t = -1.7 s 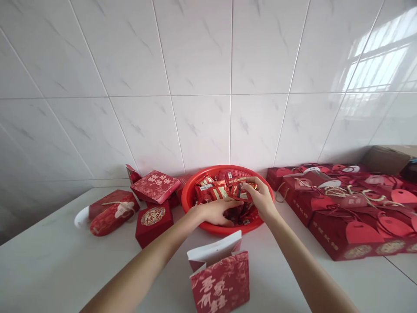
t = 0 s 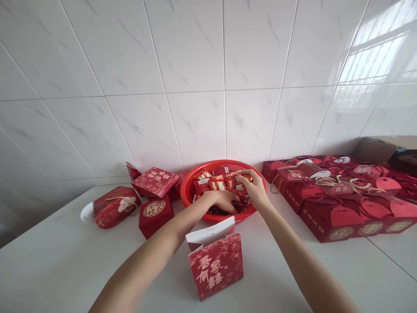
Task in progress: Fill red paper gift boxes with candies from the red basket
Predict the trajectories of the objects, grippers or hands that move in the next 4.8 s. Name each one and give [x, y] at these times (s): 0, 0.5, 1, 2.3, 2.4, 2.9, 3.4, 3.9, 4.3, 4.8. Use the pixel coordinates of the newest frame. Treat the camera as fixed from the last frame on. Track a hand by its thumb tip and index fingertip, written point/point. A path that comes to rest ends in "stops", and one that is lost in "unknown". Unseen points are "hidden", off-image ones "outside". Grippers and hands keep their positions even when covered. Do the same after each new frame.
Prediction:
bunch of red wrapped candies: [238, 178] [240, 179] [237, 182] [235, 184] [234, 183] [234, 185] [236, 182] stops
right hand: [238, 176]/[239, 175] [242, 173]/[241, 173] [234, 179]/[235, 178] [230, 181]/[232, 181] [229, 182]/[229, 180] [228, 183]/[227, 181] [232, 179]/[232, 178] stops

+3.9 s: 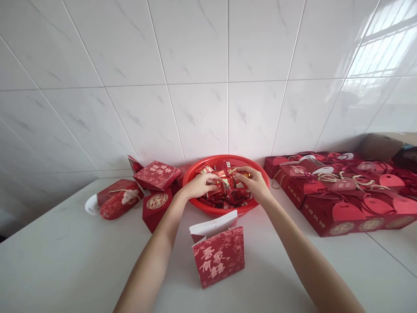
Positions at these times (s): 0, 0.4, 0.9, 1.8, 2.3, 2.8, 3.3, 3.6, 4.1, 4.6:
left hand: [218, 188]/[224, 183] [217, 185]/[223, 176] [215, 209]/[219, 204] [214, 213]/[217, 209] [224, 207]/[222, 208] [221, 209]/[226, 205] [223, 188]/[223, 184] [222, 180]/[218, 177] [214, 165]/[223, 172] [221, 174]/[217, 174]

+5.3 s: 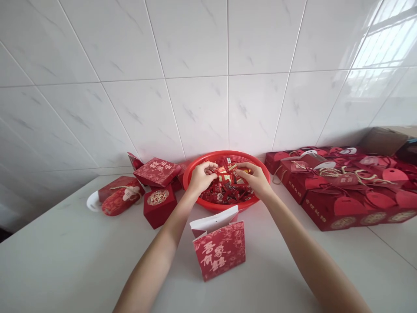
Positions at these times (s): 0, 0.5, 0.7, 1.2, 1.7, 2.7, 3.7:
left hand: [216, 176]/[218, 169] [221, 192]/[216, 189] [220, 191]/[216, 187] [218, 188]/[216, 183] [219, 178]/[223, 168] [231, 183]/[230, 169] [220, 175]/[219, 163]

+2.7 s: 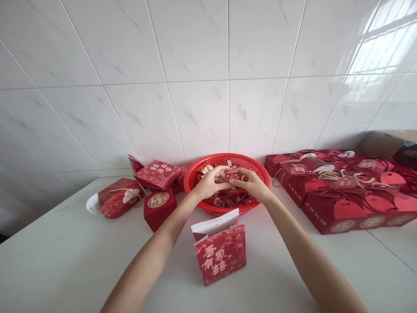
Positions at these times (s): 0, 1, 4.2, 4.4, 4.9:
red floral paper gift box: [220, 250] [220, 250] [220, 250] [222, 244] [229, 243]
bunch of red wrapped candies: [233, 176] [234, 176] [247, 168] [243, 178] [235, 193]
left hand: [232, 185]/[231, 171] [221, 177]/[220, 165] [218, 249]/[208, 272] [215, 223]/[216, 236] [222, 227]/[220, 214]
right hand: [230, 178]/[227, 174] [231, 176]/[238, 172] [243, 181]/[247, 169] [239, 193]/[241, 181] [235, 204]/[230, 196]

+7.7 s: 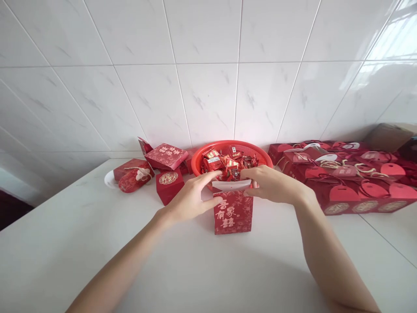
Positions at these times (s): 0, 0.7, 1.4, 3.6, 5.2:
left hand: [222, 197]/[225, 175] [216, 190]/[223, 190] [222, 185]/[223, 187] [222, 190]/[225, 193] [185, 169]/[180, 165]
right hand: [247, 189]/[248, 189] [240, 181]/[249, 187] [243, 184]/[248, 190] unknown

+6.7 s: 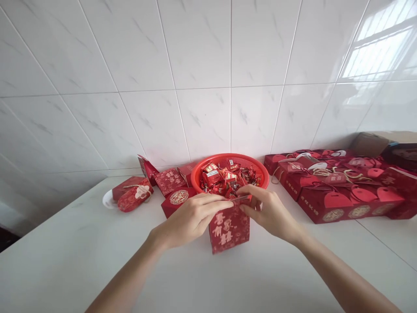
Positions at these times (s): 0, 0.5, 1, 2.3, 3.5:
red floral paper gift box: [229, 226] [230, 230] [230, 237] [232, 226] [232, 226]
red and gold candy packet: hidden hidden hidden [241, 167] [233, 176]
left hand: [215, 208]/[236, 205] [224, 210]/[233, 211] [228, 214]/[237, 216] [229, 196]/[232, 199] [230, 203]/[239, 201]
right hand: [245, 205]/[236, 198] [236, 209]/[247, 221] [237, 206]/[249, 215] [241, 163]/[241, 168] [240, 191]/[237, 183]

